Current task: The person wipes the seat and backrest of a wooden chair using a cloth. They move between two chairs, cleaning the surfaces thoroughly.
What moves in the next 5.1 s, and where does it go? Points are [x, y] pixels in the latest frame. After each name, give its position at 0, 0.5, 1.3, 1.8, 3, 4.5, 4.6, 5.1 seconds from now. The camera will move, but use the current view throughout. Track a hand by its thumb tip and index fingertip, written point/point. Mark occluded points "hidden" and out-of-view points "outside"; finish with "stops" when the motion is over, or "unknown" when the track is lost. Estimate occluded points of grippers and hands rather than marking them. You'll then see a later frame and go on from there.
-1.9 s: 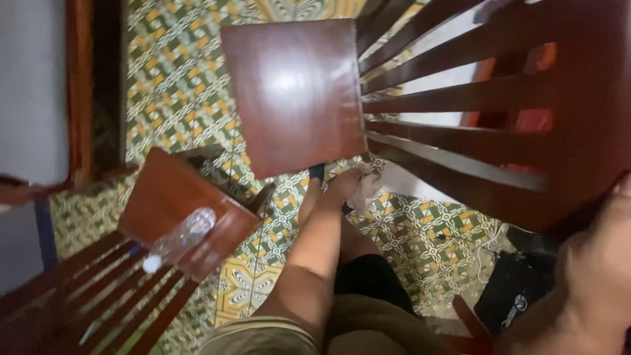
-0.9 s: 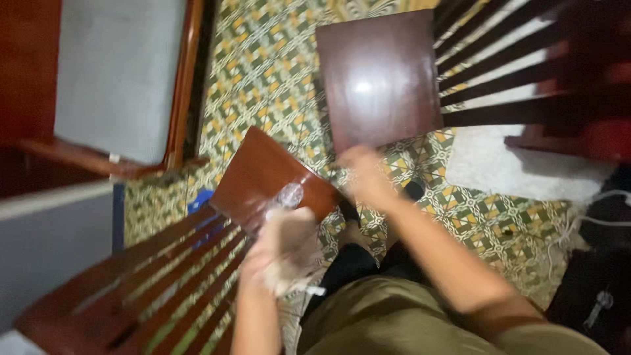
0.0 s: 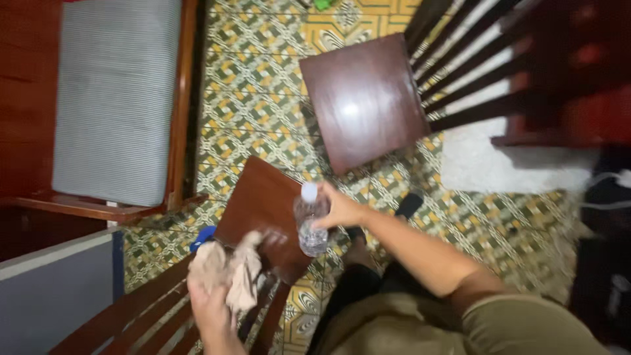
beige cloth: [231, 270] [315, 207] [306, 217] [274, 231] [288, 231] [420, 120] [421, 110] [444, 68]
clear plastic water bottle: [312, 219] [389, 254] [376, 241] [307, 236] [291, 219] stops
dark wooden slat-back chair: [399, 91] [399, 91] [399, 91] [399, 91] [399, 91] [473, 46] [454, 36] [454, 36]
left hand: [227, 281]/[202, 255] [303, 202]/[303, 188] [305, 212]/[304, 199] [278, 228]/[268, 215] [281, 227]/[267, 205] [426, 113]/[409, 106] [427, 100]/[409, 93] [453, 77]/[452, 65]
right hand: [314, 228]/[311, 192] [346, 226]/[341, 223] [332, 237]/[334, 205] [314, 256]/[299, 222] [481, 133]/[486, 119] outside outside [470, 103]/[480, 89]

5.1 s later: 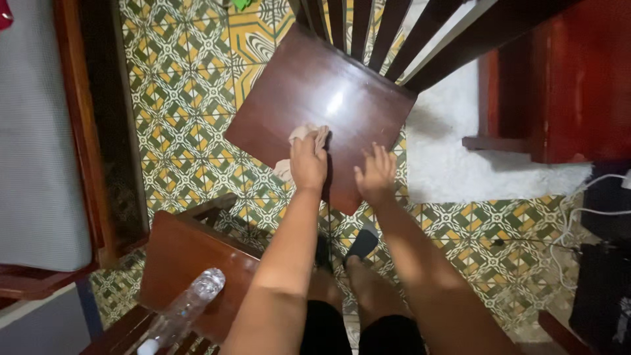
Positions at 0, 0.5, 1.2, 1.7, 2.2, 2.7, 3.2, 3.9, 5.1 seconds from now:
beige cloth: [306, 141] [294, 134] [276, 96] [251, 55] [262, 73] [248, 87] [233, 109] [247, 145] [222, 140]
left hand: [321, 150]/[316, 134] [321, 134]/[321, 124] [308, 95]/[307, 88] [289, 23]/[282, 17] [310, 50]/[304, 48] [283, 72]/[280, 64] [260, 109]/[262, 102] [282, 158]/[282, 147] [237, 143]/[235, 135]
right hand: [357, 169]/[367, 152] [344, 163]/[356, 147] [336, 147]/[348, 132] [335, 149]/[346, 135] [334, 150]/[345, 135] [331, 147]/[342, 131] [328, 147]/[340, 130] [331, 149]/[340, 133] [337, 147]/[340, 134]

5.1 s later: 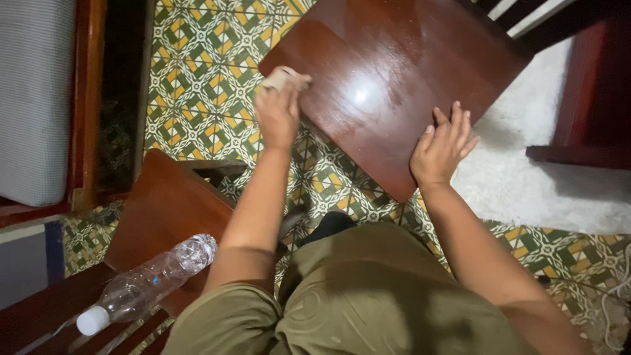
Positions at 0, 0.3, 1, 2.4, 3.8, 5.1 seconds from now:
beige cloth: [279, 82] [293, 116] [311, 127] [401, 172] [362, 122] [362, 74]
left hand: [297, 92]/[298, 79] [326, 122]/[329, 111] [333, 137]/[334, 120] [400, 193]/[418, 176] [366, 136]/[371, 129] [363, 92]/[369, 73]

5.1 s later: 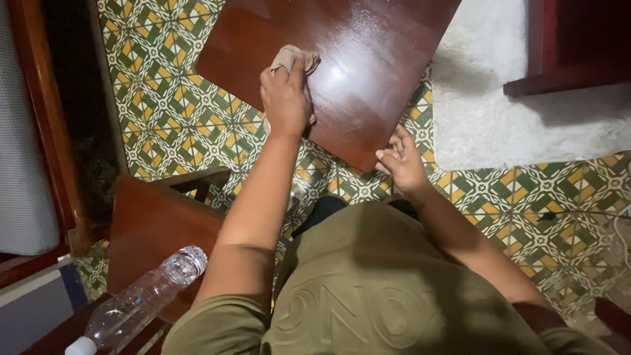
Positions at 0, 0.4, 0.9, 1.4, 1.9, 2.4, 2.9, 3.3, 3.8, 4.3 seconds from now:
beige cloth: [295, 61] [339, 128] [317, 53] [339, 119] [379, 114] [348, 115] [362, 112] [370, 97] [369, 99] [385, 70]
left hand: [301, 78]/[301, 58] [378, 130]/[384, 107] [324, 68]/[325, 53] [383, 107]/[388, 92] [363, 123]/[372, 110] [279, 78]/[268, 62] [284, 77]/[260, 55] stops
right hand: [381, 154]/[392, 124] [381, 155]/[392, 124] [380, 157]/[394, 127] [380, 159]/[392, 129] [388, 153]/[409, 123] [336, 125]/[360, 83] [387, 104]/[387, 70] [392, 86]/[395, 50] [385, 80]/[387, 65] [411, 52]/[418, 27]

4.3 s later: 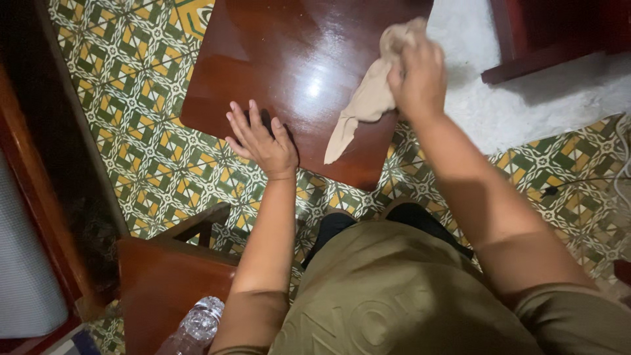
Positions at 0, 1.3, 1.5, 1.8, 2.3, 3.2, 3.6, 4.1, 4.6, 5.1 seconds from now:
beige cloth: [375, 89] [357, 110] [354, 116] [365, 75] [358, 61] [351, 45] [338, 79] [333, 87] [332, 83] [326, 40]
left hand: [273, 118]/[252, 100] [273, 118]/[252, 101] [272, 117]/[250, 101] [275, 117]/[253, 102] [275, 118]/[253, 102] [277, 114]/[262, 103] [276, 115]/[267, 108] [305, 131]/[303, 140] [364, 162]/[350, 167] [372, 166]/[349, 168]
right hand: [398, 67]/[402, 43] [368, 98]/[364, 89] [357, 110]/[360, 100] [371, 43]/[371, 31] [367, 28]/[367, 9] [359, 6]/outside [342, 67]/[342, 53] [336, 76]/[334, 64] [334, 63]/[333, 52] [329, 2]/outside

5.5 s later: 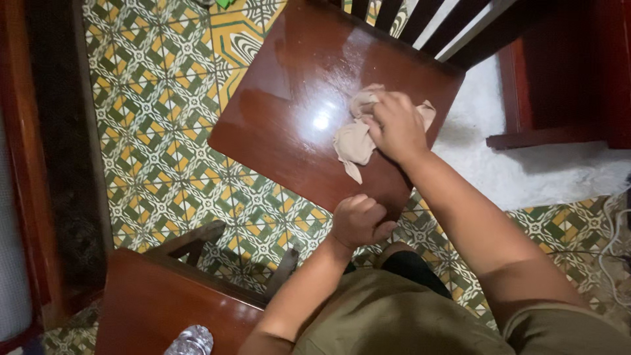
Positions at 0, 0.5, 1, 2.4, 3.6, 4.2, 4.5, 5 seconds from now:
beige cloth: [360, 132] [356, 87] [345, 129] [349, 83] [307, 79] [304, 79] [295, 72] [293, 99]
left hand: [398, 226]/[375, 220] [399, 223]/[378, 220] [400, 222]/[379, 219] [402, 221]/[381, 217] [399, 216]/[381, 214] [402, 213]/[379, 213] [399, 217]/[380, 216] [398, 219]/[374, 216]
right hand: [369, 122]/[369, 109] [363, 51]/[366, 37] [350, 118]/[350, 107] [352, 47]/[356, 35] [296, 52]/[288, 45] [303, 47]/[297, 29] [282, 32]/[276, 22] [288, 76]/[282, 66]

